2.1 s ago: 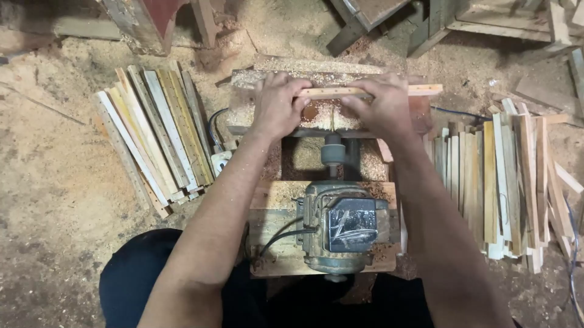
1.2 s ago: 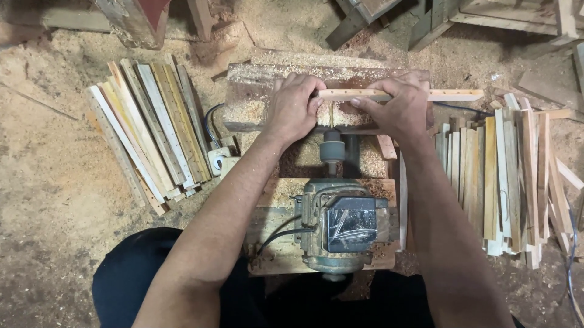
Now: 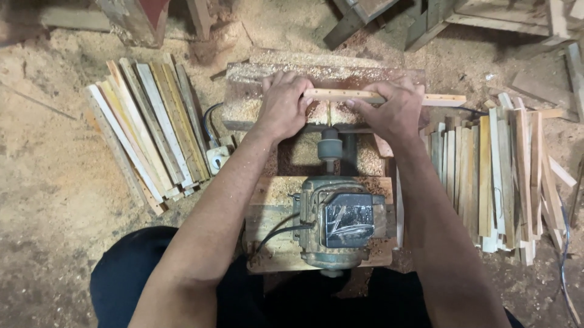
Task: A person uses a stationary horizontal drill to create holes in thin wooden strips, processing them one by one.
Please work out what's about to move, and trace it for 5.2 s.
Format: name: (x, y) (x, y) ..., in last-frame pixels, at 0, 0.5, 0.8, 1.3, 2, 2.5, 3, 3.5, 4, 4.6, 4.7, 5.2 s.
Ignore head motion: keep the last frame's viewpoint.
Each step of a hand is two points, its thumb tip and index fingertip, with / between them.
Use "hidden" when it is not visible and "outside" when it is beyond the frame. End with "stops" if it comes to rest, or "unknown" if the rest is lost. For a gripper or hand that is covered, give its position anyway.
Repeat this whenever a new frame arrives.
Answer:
pale pinkish wooden strip with drilled holes: (385, 97) (377, 96) (373, 96) (372, 97) (359, 96) (350, 95) (347, 95) (337, 92) (328, 94) (315, 92) stops
right hand: (349, 104)/(361, 94) (343, 103)/(353, 90) (350, 104)/(364, 91) (348, 104)/(362, 93) (349, 104)/(364, 93) (352, 103)/(367, 90) (351, 104)/(367, 95) (358, 100)/(371, 88) (356, 106)/(366, 93) (344, 102)/(354, 88) (344, 102)/(354, 90) (344, 107)/(354, 96)

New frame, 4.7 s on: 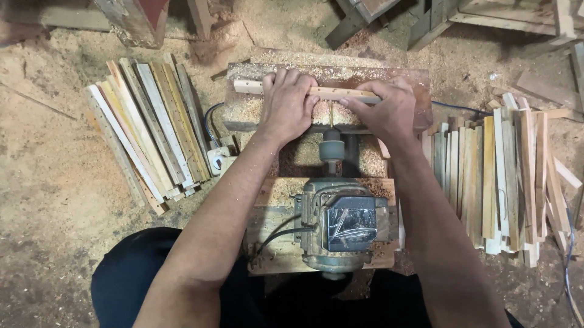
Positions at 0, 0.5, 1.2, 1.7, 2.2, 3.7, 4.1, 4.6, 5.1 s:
pale pinkish wooden strip with drilled holes: (316, 92) (313, 96) (300, 91) (294, 88) (287, 90) (265, 88) (259, 89) (259, 90) (248, 100)
left hand: (318, 99)/(313, 94) (316, 103)/(311, 98) (316, 100)/(311, 94) (309, 95)/(304, 91) (318, 100)/(312, 96) (309, 97)/(305, 91) (316, 101)/(310, 95) (316, 102)/(309, 100) (257, 109)/(250, 105)
right hand: (345, 103)/(355, 91) (345, 108)/(355, 96) (351, 105)/(359, 93) (353, 100)/(359, 82) (347, 103)/(352, 93) (344, 101)/(347, 87) (339, 102)/(342, 91) (341, 106)/(343, 96) (335, 105)/(338, 91)

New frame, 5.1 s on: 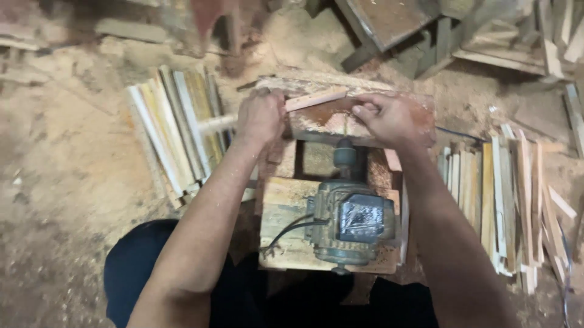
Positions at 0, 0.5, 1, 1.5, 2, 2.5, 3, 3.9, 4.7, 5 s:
pale pinkish wooden strip with drilled holes: (274, 108) (211, 140) (162, 129) stops
orange-brown wooden strip: hidden hidden hidden hidden hidden (473, 216) (467, 213) (476, 162) (408, 114) (414, 116)
left hand: (284, 115)/(278, 111) (208, 139)/(203, 139) (151, 130)/(147, 126) (174, 109)/(173, 106) (351, 125)/(352, 111) (491, 218)/(468, 205) (479, 242)/(455, 233) (372, 140)/(376, 122) (338, 113)/(339, 103) (340, 116)/(341, 106)
right hand: (354, 116)/(356, 105) (213, 193)/(225, 180) (165, 169)/(163, 162) (186, 140)/(183, 137) (352, 146)/(358, 112) (452, 219)/(441, 221) (417, 208)/(411, 210) (442, 136)/(437, 146) (361, 117)/(373, 100) (366, 122)/(378, 107)

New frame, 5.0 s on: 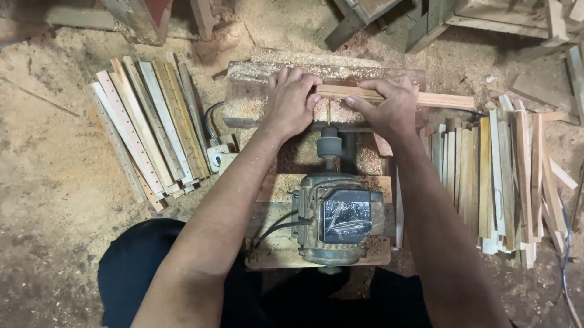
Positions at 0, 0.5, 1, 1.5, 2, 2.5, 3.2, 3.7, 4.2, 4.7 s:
orange-brown wooden strip: (395, 97) (395, 96) (394, 96) (382, 92) (381, 95) (370, 91) (366, 93) (360, 90) (355, 91) (345, 89)
left hand: (319, 99)/(320, 87) (320, 99)/(320, 89) (319, 100)/(318, 92) (317, 99)/(314, 85) (311, 101)/(315, 93) (308, 95)/(308, 90) (315, 98)/(311, 91) (310, 95)/(310, 86) (316, 98)/(312, 89) (312, 96)/(306, 89)

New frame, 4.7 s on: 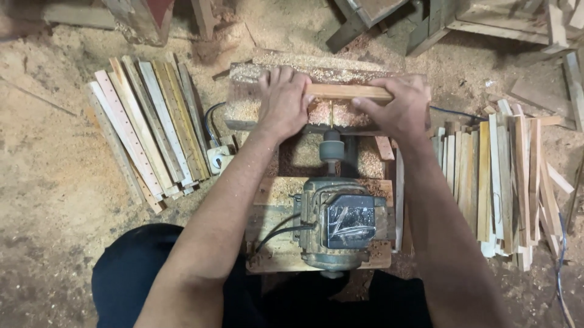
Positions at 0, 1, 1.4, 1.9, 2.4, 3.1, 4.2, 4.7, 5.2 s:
orange-brown wooden strip: (349, 92) (342, 93) (332, 92) (330, 94) (317, 89) (314, 93) (301, 90) (291, 86) (289, 87)
right hand: (356, 102)/(370, 83) (355, 106)/(367, 87) (350, 105)/(363, 89) (351, 104)/(364, 89) (350, 105)/(359, 88) (351, 104)/(361, 87) (348, 102)/(356, 88) (351, 101)/(359, 83) (349, 103)/(357, 88)

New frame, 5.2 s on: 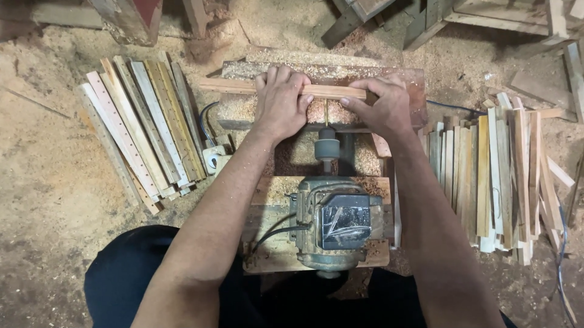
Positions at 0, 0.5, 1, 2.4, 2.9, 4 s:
orange-brown wooden strip: (283, 88) (282, 92) (267, 89) (255, 88) (255, 92) (387, 94)
left hand: (313, 99)/(307, 89) (312, 103)/(306, 93) (313, 101)/(310, 88) (313, 99)/(308, 90) (313, 103)/(308, 95) (314, 99)/(318, 90)
right hand: (344, 103)/(352, 88) (347, 106)/(354, 90) (338, 103)/(344, 86) (338, 102)/(339, 86) (338, 105)/(339, 90) (341, 102)/(351, 89)

